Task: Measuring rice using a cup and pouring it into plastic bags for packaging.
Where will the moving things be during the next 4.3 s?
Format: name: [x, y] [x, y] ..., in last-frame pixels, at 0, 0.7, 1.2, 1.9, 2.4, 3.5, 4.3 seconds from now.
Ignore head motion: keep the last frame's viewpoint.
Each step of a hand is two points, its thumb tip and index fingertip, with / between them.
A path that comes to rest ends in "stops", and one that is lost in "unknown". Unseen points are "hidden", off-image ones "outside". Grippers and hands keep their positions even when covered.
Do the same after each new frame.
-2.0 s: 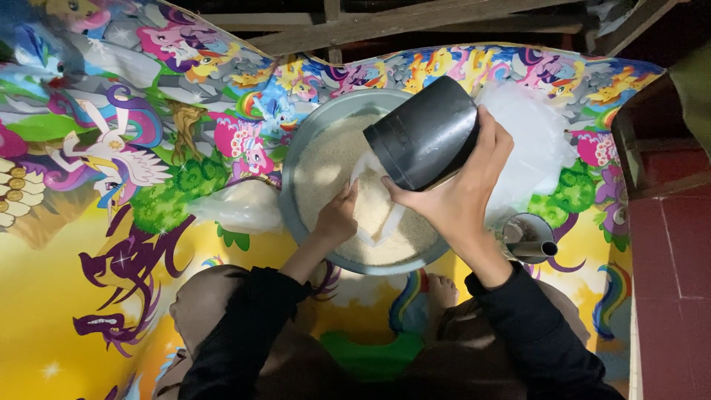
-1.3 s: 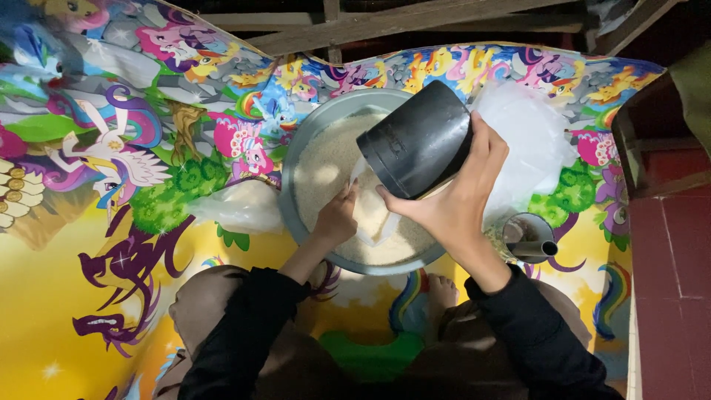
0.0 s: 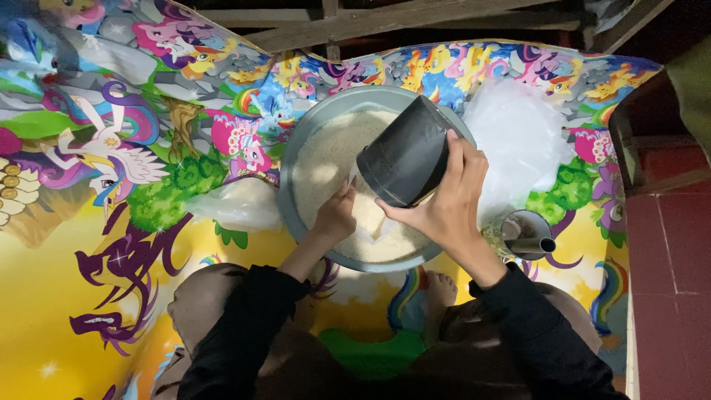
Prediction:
steel measuring cup: [407, 151] [443, 189] [426, 227] [429, 198] stops
open plastic bag of rice: [370, 207] [375, 196] [372, 189] [370, 189] [369, 178] [373, 113] [387, 116]
left hand: [347, 215]/[353, 179] [344, 211]/[352, 176] [340, 190]/[347, 161] [339, 194]/[337, 169] [328, 177]/[320, 161] [339, 111]/[340, 108] [347, 123]/[346, 110]
right hand: [383, 191]/[449, 131] [453, 173]/[469, 170] [449, 222]/[443, 198] [406, 176]/[413, 172] [407, 159]/[405, 157] [427, 115]/[421, 108] [430, 129]/[433, 124]

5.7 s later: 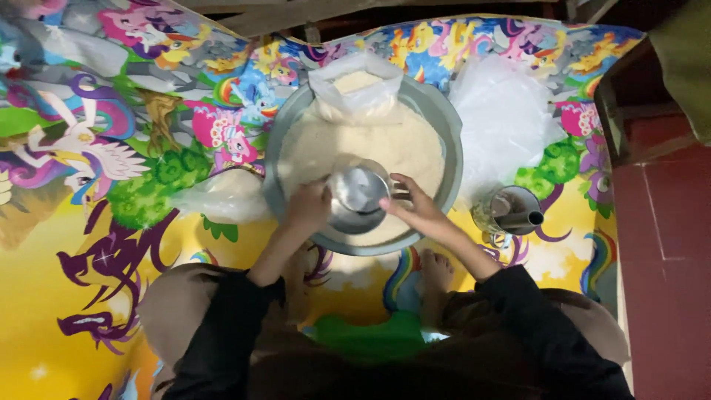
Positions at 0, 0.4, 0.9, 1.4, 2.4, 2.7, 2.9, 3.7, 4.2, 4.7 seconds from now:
steel measuring cup: [358, 197] [305, 171] [319, 186] [330, 184] [330, 180] [333, 180] [332, 179] [336, 181] stops
dark gray leveling tube: [522, 220] [516, 222] [524, 223] [513, 160] [469, 185] stops
green and white enamel mug: [507, 211] [507, 211] [507, 211] [507, 211] [507, 211] [507, 211] [508, 208] [574, 117] [423, 144] [417, 159]
left hand: [331, 184]/[325, 192] [281, 184]/[280, 195] [297, 196]/[299, 201] [311, 193]/[312, 204] [308, 191]/[310, 200] [311, 191]/[313, 201] [313, 190]/[314, 199] [315, 187]/[314, 195] [314, 187]/[316, 197] [317, 192]/[316, 202]
right hand: [380, 202]/[392, 176] [515, 205]/[540, 198] [541, 214]/[564, 214] [545, 167]/[547, 179] [475, 253]/[474, 248] [495, 230]/[498, 243] [482, 243]/[489, 229] [590, 112]/[575, 150] [424, 174]/[446, 163] [423, 190]/[428, 195]

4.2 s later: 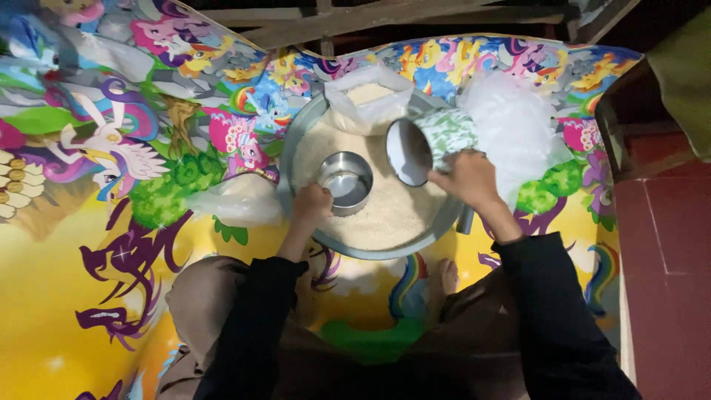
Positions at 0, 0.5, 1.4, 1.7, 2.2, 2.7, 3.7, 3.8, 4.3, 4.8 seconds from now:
steel measuring cup: [344, 183] [347, 183] [341, 177] [329, 157] [328, 179] [352, 182] stops
green and white enamel mug: [431, 144] [426, 161] [406, 187] [406, 174] [427, 145] [418, 120] [395, 102] [391, 107] [386, 97] [384, 90]
left hand: [322, 189]/[324, 199] [325, 194]/[323, 204] [329, 198]/[324, 196] [317, 175]/[312, 181] [306, 183]/[305, 192] [333, 191]/[333, 196] [337, 111]/[340, 100] [338, 119]/[337, 99] [335, 119]/[332, 98] [332, 117]/[330, 94]
right hand: [429, 177]/[450, 167] [427, 194]/[433, 199] [402, 194]/[420, 204] [419, 179]/[425, 200] [437, 157]/[438, 180] [426, 148]/[427, 167] [395, 156]/[413, 164] [394, 158]/[411, 165] [395, 152]/[408, 153] [395, 150]/[412, 150]

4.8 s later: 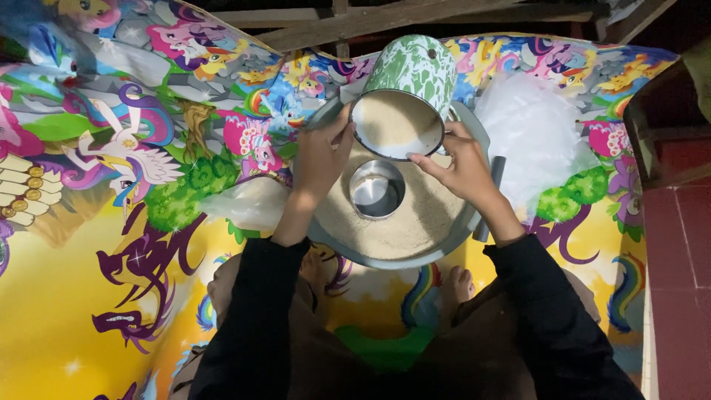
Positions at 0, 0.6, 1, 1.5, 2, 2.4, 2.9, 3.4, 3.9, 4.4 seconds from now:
green and white enamel mug: [404, 98] [406, 92] [408, 92] [407, 90] [409, 89] [410, 87] [410, 85] [410, 84] [415, 83] [424, 82]
left hand: [352, 126]/[349, 102] [348, 126]/[349, 102] [348, 127]/[351, 101] [347, 126]/[350, 103] [349, 126]/[351, 103] [348, 123]/[353, 98] [347, 120]/[352, 96] [345, 121]/[350, 98] [349, 120]/[355, 96] [357, 118]/[361, 95]
right hand: [415, 159]/[432, 159] [412, 157]/[432, 159] [415, 156]/[434, 156] [416, 157]/[437, 158] [415, 155]/[439, 158] [415, 155]/[440, 156] [412, 153]/[434, 149] [413, 153]/[434, 146] [420, 153]/[437, 142] [424, 151]/[443, 142]

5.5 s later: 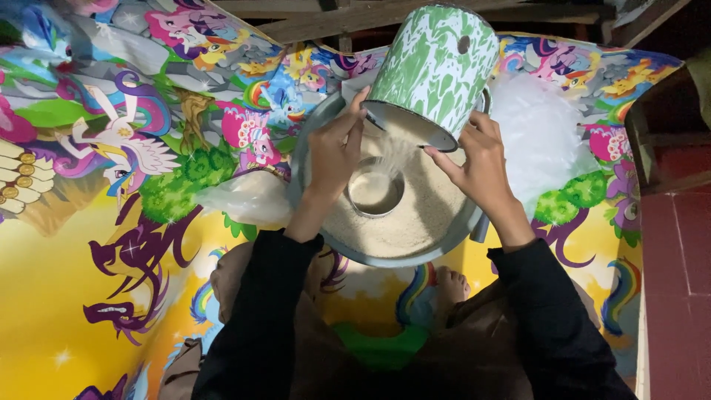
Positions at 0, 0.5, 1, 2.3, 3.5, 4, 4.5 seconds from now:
left hand: [359, 112]/[367, 89] [354, 113]/[362, 89] [350, 116]/[357, 93] [350, 117]/[360, 92] [354, 113]/[362, 87] [345, 114]/[353, 85] [348, 120]/[355, 95]
right hand: [427, 147]/[448, 140] [422, 149]/[443, 141] [422, 151]/[441, 144] [425, 147]/[445, 140] [431, 143]/[445, 130] [420, 138]/[437, 130] [425, 148]/[441, 138]

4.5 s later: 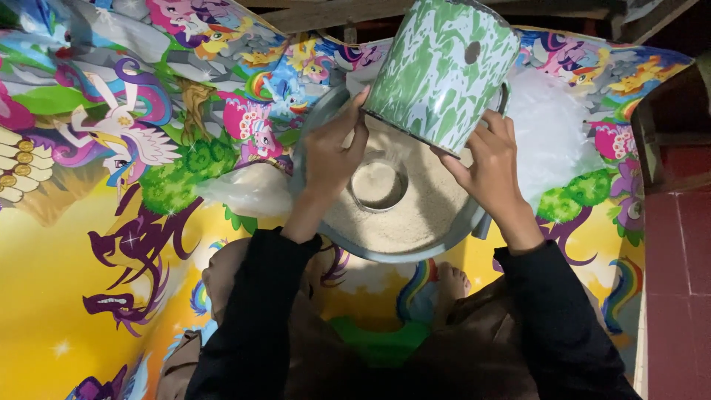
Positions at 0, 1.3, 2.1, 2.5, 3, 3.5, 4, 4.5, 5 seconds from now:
steel measuring cup: [379, 182] [379, 182] [382, 184] [382, 180] [345, 169] [351, 177] [346, 163] [353, 173] [378, 186]
green and white enamel mug: [442, 73] [448, 82] [472, 132] [443, 153] [427, 176] [410, 187] [431, 170] [462, 149] [454, 139]
left hand: [357, 114]/[366, 88] [359, 116]/[371, 87] [359, 175]/[354, 162] [356, 178]/[352, 175] [315, 171]/[315, 174] [322, 173]/[322, 181] [319, 164]/[317, 176] [330, 169]/[328, 171] [353, 180]/[354, 187]
right hand: [435, 144]/[451, 135] [442, 139]/[460, 137] [463, 171]/[476, 179] [442, 188]/[448, 192] [416, 204]/[428, 209] [416, 192]/[437, 209] [451, 179]/[457, 198] [481, 164]/[483, 190] [470, 157]/[470, 186]

